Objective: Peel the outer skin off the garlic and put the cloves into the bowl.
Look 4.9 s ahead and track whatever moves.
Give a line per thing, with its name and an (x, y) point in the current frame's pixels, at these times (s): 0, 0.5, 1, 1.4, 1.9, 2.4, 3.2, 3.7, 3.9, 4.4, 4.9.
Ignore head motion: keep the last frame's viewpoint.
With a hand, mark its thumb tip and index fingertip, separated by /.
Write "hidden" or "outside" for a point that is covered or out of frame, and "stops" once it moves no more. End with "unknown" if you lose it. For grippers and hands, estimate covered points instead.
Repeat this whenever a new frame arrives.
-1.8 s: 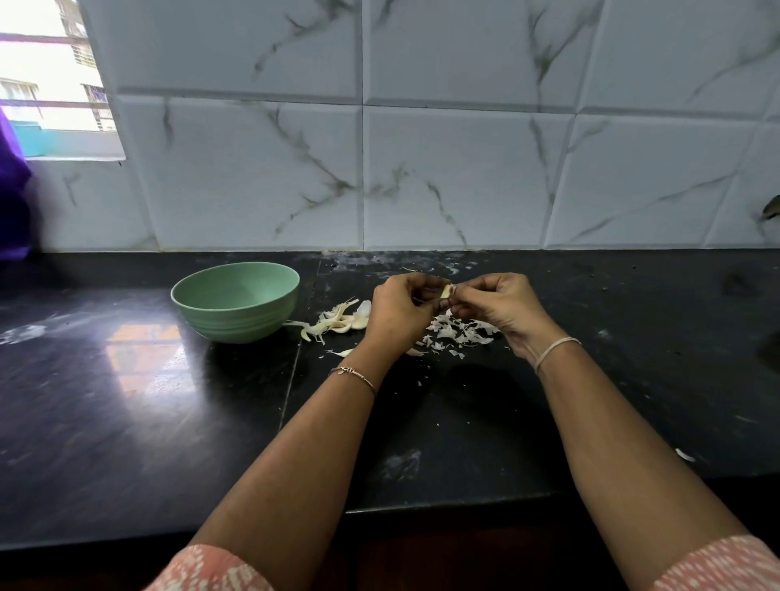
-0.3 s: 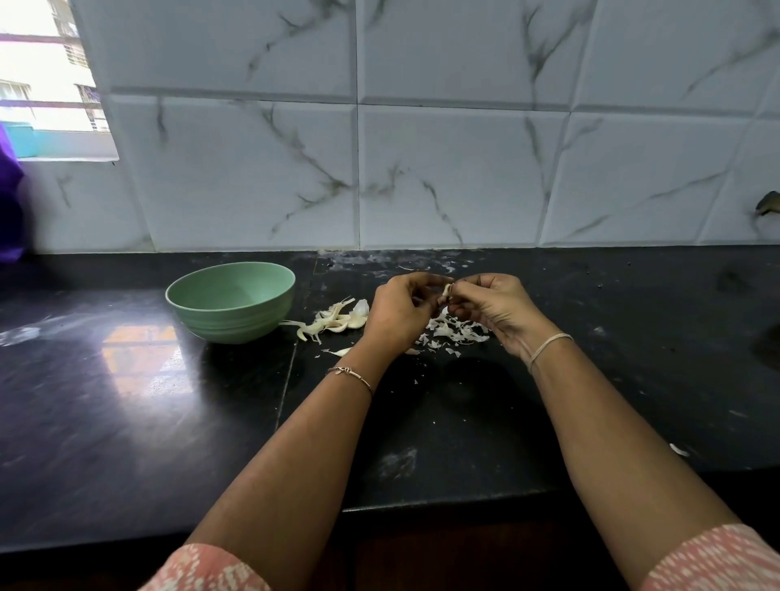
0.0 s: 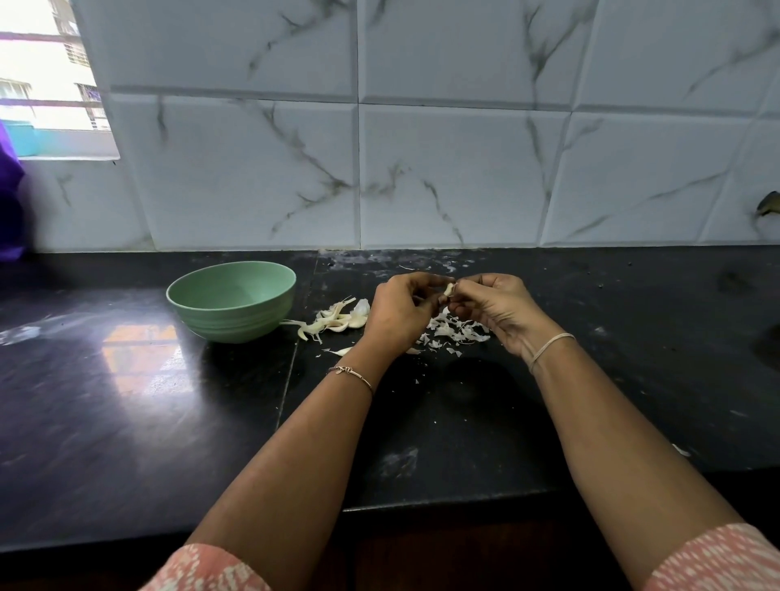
small garlic clove: (448, 290) (448, 290) (447, 287) (441, 290) (437, 285) (432, 282) (438, 286) stops
right hand: (450, 292)/(451, 292) (449, 290)/(450, 292) (448, 288)/(451, 290) (444, 288)/(445, 289) (446, 283)/(442, 284) (474, 296)/(464, 298) (441, 286)/(444, 287) (447, 295)/(445, 297) stops

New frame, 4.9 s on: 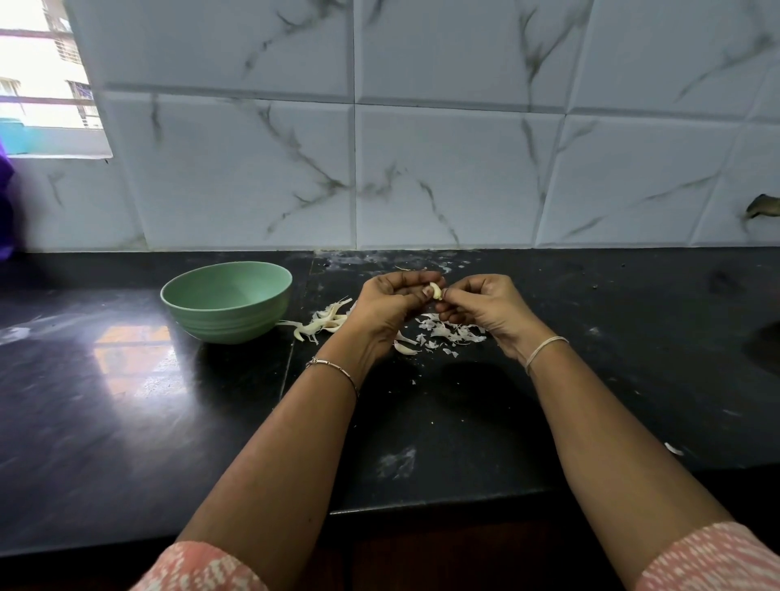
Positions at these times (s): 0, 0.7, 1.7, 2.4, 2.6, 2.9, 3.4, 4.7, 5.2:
right hand: (441, 296)/(441, 302) (450, 292)/(455, 295) (444, 288)/(443, 285) (449, 292)/(450, 293) (447, 293)/(450, 294) (446, 285)/(446, 287) (462, 285)/(462, 289) (442, 290)/(443, 285) (444, 282)/(444, 286)

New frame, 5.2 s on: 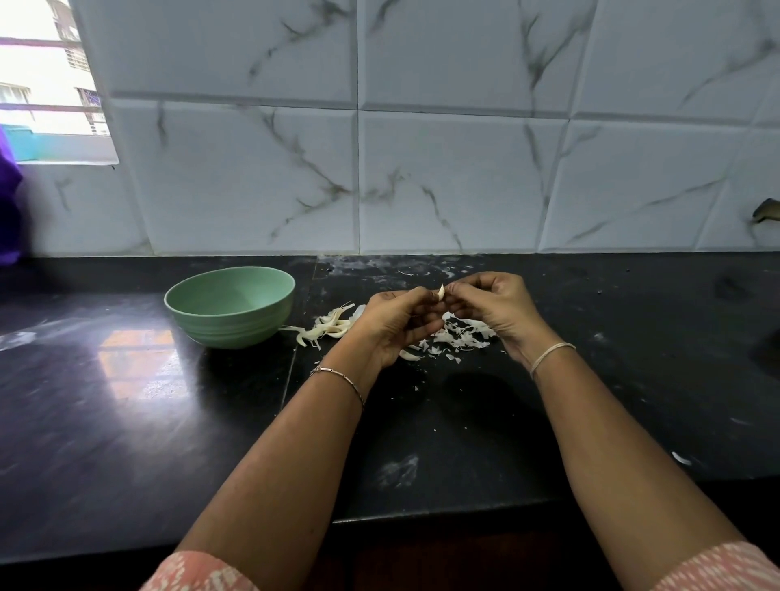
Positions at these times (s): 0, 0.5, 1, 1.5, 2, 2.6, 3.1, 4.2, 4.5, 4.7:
small garlic clove: (441, 292) (412, 267) hidden hidden hidden hidden hidden hidden hidden hidden
pale cream garlic clove: (345, 358) (345, 358) (345, 358) (349, 349) (405, 296) hidden hidden hidden hidden hidden
pinkish garlic clove: (408, 356) (408, 356) (408, 356) (408, 356) (408, 356) (407, 362) (412, 344) (439, 296) (440, 295) (432, 288)
left hand: (439, 298)/(442, 302) (408, 272)/(413, 276) (248, 295)/(258, 292) (313, 289)/(320, 281) (353, 327)/(360, 321) (394, 338)/(404, 321) (372, 333)/(389, 302) (435, 299)/(435, 290) (439, 299)/(435, 295) (432, 289)/(430, 287)
right hand: (447, 288)/(447, 291) (462, 282)/(455, 293) (369, 330)/(367, 326) (348, 356)/(353, 353) (414, 294)/(406, 291) (413, 359)/(410, 358) (404, 338)/(412, 342) (438, 294)/(439, 298) (442, 295)/(435, 302) (448, 301)/(444, 311)

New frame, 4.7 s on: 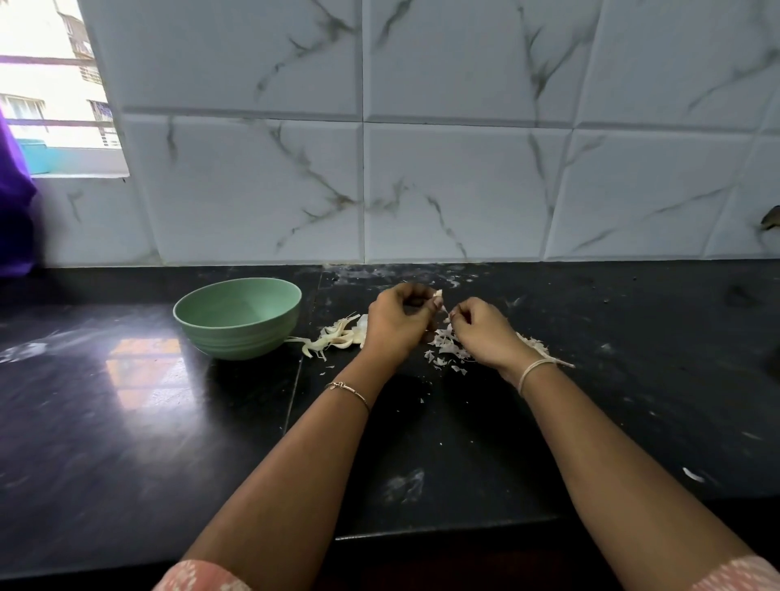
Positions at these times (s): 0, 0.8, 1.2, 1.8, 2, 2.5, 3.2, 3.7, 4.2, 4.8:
left hand: (437, 300)/(435, 298) (436, 310)/(437, 305) (449, 316)/(446, 306) (441, 307)/(439, 304) (433, 309)/(436, 304) (437, 316)/(441, 312) (439, 313)/(439, 302) (439, 306)/(433, 302) (439, 307)/(442, 306) (436, 298)/(436, 298)
right hand: (453, 312)/(449, 322) (444, 309)/(451, 297) (449, 306)/(448, 303) (444, 307)/(444, 305) (444, 309)/(445, 311) (441, 318)/(446, 320) (448, 305)/(446, 303) (447, 305)/(447, 302) (454, 307)/(454, 304) (450, 303)/(448, 302)

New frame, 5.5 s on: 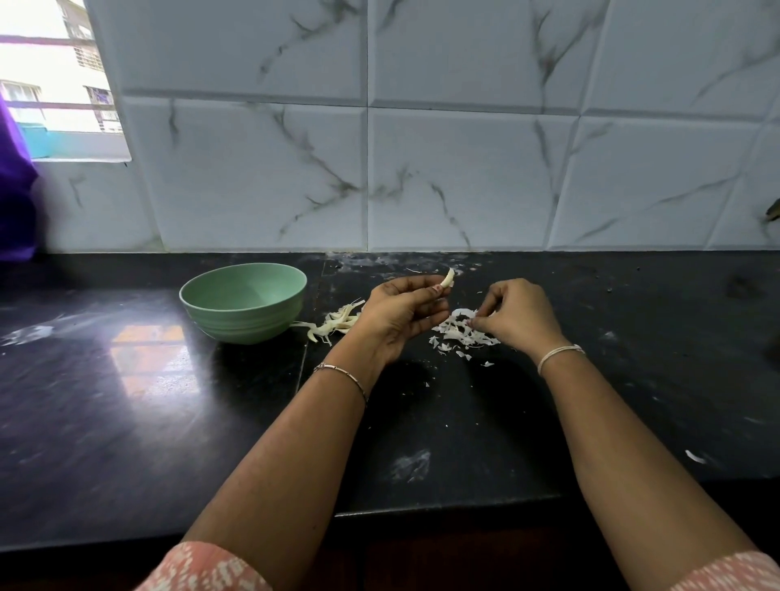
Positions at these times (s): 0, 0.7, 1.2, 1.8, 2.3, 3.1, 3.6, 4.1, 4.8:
right hand: (471, 322)/(478, 320) (453, 288)/(446, 282) (458, 285)/(455, 282) (456, 288)/(453, 287) (458, 286)/(457, 286) (450, 287)/(452, 279) (453, 290)/(454, 283) (449, 294)/(446, 288) (470, 294)/(476, 302)

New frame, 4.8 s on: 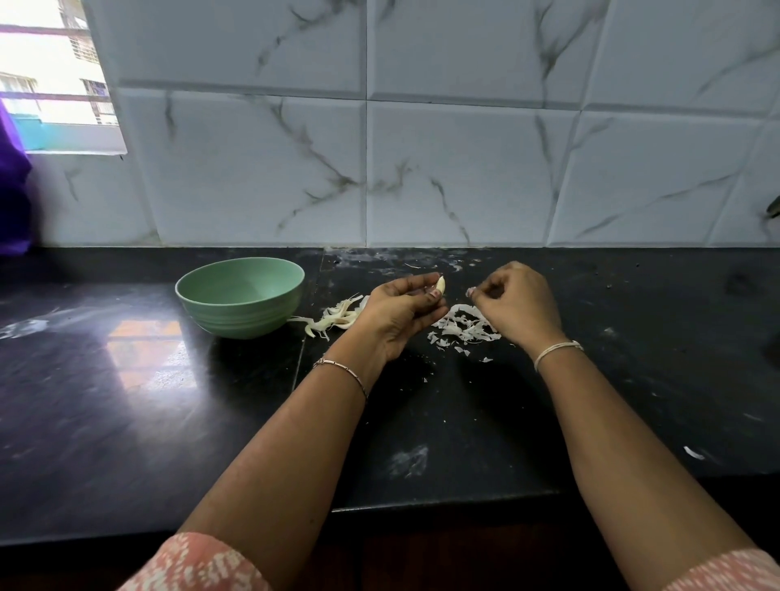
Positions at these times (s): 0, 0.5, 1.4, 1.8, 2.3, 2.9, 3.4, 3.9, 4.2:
right hand: (469, 289)/(475, 297) (460, 295)/(478, 295) (450, 297)/(453, 286) (447, 294)/(454, 287) (446, 290)/(449, 288) (450, 289)/(453, 281) (446, 293)/(446, 282) (447, 291)/(450, 285) (449, 295)/(452, 289)

